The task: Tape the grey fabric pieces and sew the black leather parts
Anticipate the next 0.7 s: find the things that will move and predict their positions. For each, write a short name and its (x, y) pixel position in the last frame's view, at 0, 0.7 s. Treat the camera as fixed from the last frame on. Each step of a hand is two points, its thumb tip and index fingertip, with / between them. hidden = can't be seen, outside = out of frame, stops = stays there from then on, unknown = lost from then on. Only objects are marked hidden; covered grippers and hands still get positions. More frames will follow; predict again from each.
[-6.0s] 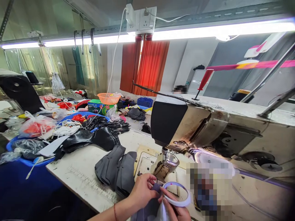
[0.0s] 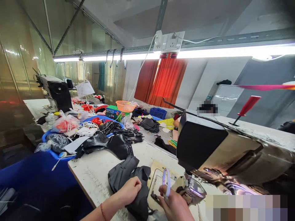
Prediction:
white tape roll: (166, 182) (150, 160)
grey fabric piece: (140, 192) (139, 179)
right hand: (159, 189)/(156, 188) (150, 169)/(151, 165)

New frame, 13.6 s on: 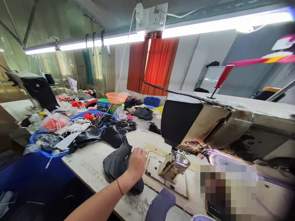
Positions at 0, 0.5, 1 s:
grey fabric piece: (160, 206) (166, 207) (169, 217)
left hand: (146, 162)/(148, 159) (165, 201)/(167, 188) (170, 207)/(174, 197)

